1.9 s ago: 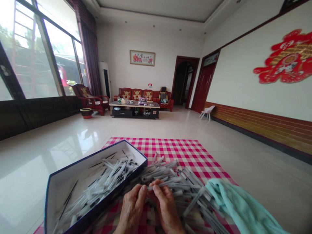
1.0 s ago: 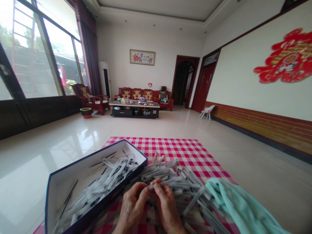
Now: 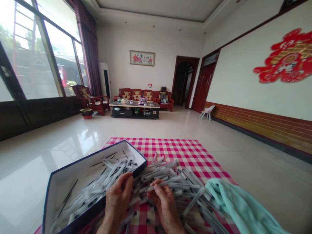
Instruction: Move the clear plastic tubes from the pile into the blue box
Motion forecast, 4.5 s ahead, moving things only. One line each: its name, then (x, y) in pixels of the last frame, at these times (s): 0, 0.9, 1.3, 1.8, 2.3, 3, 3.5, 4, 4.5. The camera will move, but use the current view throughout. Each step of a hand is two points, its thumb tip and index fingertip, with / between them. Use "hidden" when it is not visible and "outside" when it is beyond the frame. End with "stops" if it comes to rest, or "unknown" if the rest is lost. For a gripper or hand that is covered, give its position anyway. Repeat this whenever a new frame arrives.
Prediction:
clear plastic pen tube: (159, 186) (164, 183) (164, 183) (155, 174) (152, 183) (163, 182) (162, 182) (163, 182) (162, 187)
left hand: (132, 177)/(132, 174) (115, 172)/(115, 173) (124, 181)/(124, 183) (128, 177)/(130, 173) (138, 175)/(139, 176) (151, 193)/(154, 191) (153, 189)/(152, 202) (153, 196)/(154, 197) (159, 190)/(159, 205)
right hand: (156, 185)/(156, 182) (162, 182)/(160, 179) (162, 182)/(159, 179) (155, 185)/(149, 180) (166, 184)/(156, 178) (161, 180)/(156, 184) (161, 181)/(154, 188) (163, 180)/(157, 184) (171, 176)/(167, 180)

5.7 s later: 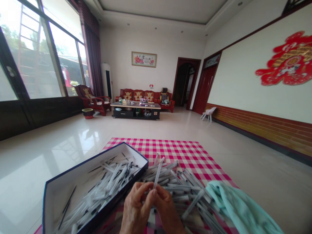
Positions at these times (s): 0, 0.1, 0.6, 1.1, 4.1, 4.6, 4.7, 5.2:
clear plastic pen tube: (157, 177) (155, 177) (121, 167) hidden hidden hidden hidden hidden
clear plastic pen tube: hidden hidden hidden hidden (171, 193) (160, 186) (159, 187) (146, 200)
left hand: (155, 191)/(155, 186) (155, 192)/(154, 186) (120, 175)/(120, 171) (133, 190)/(135, 195) (163, 206)/(162, 214) (118, 176)/(120, 168) (115, 175)/(116, 166) (143, 179)/(144, 179)
right hand: (152, 191)/(149, 191) (150, 191)/(148, 193) (160, 184)/(160, 176) (161, 183)/(160, 178) (176, 176)/(172, 180) (162, 181)/(156, 182) (161, 182)/(153, 185) (148, 201)/(140, 217)

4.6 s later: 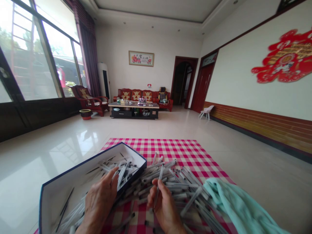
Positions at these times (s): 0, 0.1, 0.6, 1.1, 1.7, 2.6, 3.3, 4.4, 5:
clear plastic pen tube: (158, 185) (157, 186) (144, 199) (157, 181) (159, 185) (159, 185) (159, 185) (158, 185) (164, 184)
left hand: (116, 176)/(118, 168) (113, 175)/(115, 167) (141, 179)/(142, 178) (146, 183)/(146, 183) (146, 188)/(147, 200) (146, 187)/(148, 195) (146, 186)/(145, 201) (145, 189)/(148, 188) (138, 184)/(140, 188)
right hand: (160, 179)/(154, 181) (159, 181)/(151, 184) (147, 200)/(139, 216) (157, 186)/(155, 177) (157, 184)/(154, 184) (157, 184)/(155, 183) (157, 183)/(155, 183) (157, 184)/(155, 183) (160, 182)/(158, 180)

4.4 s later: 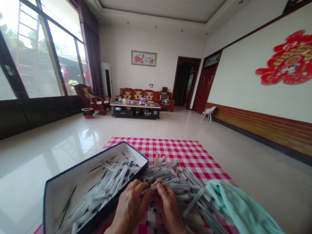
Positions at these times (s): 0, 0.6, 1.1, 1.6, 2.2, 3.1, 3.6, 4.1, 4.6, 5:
clear plastic pen tube: (160, 185) (165, 184) (168, 183) (168, 183) (162, 184) (116, 177) hidden hidden hidden hidden
clear plastic pen tube: hidden hidden (124, 223) (124, 223) (125, 223) (125, 223) (133, 206) (156, 207) (165, 215) (159, 185)
thin black pen refill: hidden (148, 185) (125, 171) hidden hidden hidden hidden hidden hidden hidden
left hand: (147, 189)/(150, 188) (140, 184)/(142, 188) (118, 170)/(116, 169) unknown
right hand: (159, 184)/(156, 184) (162, 182)/(160, 180) (164, 182)/(163, 178) (164, 182)/(162, 179) (159, 185)/(158, 182) (137, 222)/(127, 218) (147, 196)/(146, 192) (159, 185)/(158, 178) (155, 192)/(153, 186) (158, 188)/(157, 180)

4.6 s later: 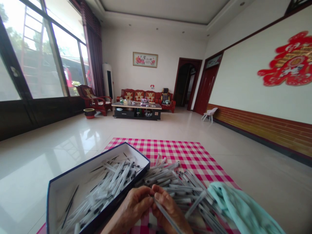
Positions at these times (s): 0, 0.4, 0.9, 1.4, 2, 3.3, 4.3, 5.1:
clear plastic pen tube: (167, 216) (161, 186) (163, 186) (163, 186) (162, 187) (162, 187) (165, 186) (167, 186)
left hand: (155, 196)/(156, 199) (149, 185)/(149, 192) (150, 191)/(151, 196) (149, 187)/(148, 200) (147, 184)/(146, 201) (148, 188)/(148, 198) (124, 178)/(126, 169) (141, 184)/(143, 187)
right hand: (157, 193)/(154, 187) (160, 189)/(159, 182) (160, 187)/(159, 184) (160, 187)/(160, 184) (158, 189)/(158, 185) (159, 188)/(159, 185) (161, 187)/(161, 183) (164, 185)/(164, 181)

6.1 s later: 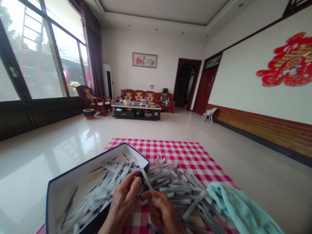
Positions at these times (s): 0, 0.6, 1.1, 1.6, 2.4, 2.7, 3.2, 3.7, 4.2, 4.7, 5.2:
clear plastic pen tube: (148, 184) (157, 191) (158, 190) (156, 191) (158, 194) (169, 192) (163, 193) (156, 192) (147, 181) hidden hidden
left hand: (140, 178)/(141, 173) (150, 184)/(150, 191) (151, 190)/(153, 191) (150, 187)/(148, 203) (155, 194)/(156, 209) (148, 183)/(149, 198) (133, 174)/(134, 176) (152, 194)/(154, 206) (142, 183)/(145, 191) (111, 190)/(116, 176) (113, 182)/(124, 170)
right hand: (153, 197)/(145, 198) (161, 187)/(156, 184) (161, 185)/(157, 186) (161, 185)/(156, 189) (168, 181)/(165, 194) (178, 177)/(174, 185) (168, 181)/(161, 188) (161, 187)/(155, 189) (159, 190)/(152, 182) (162, 188)/(154, 183) (162, 188)/(153, 183)

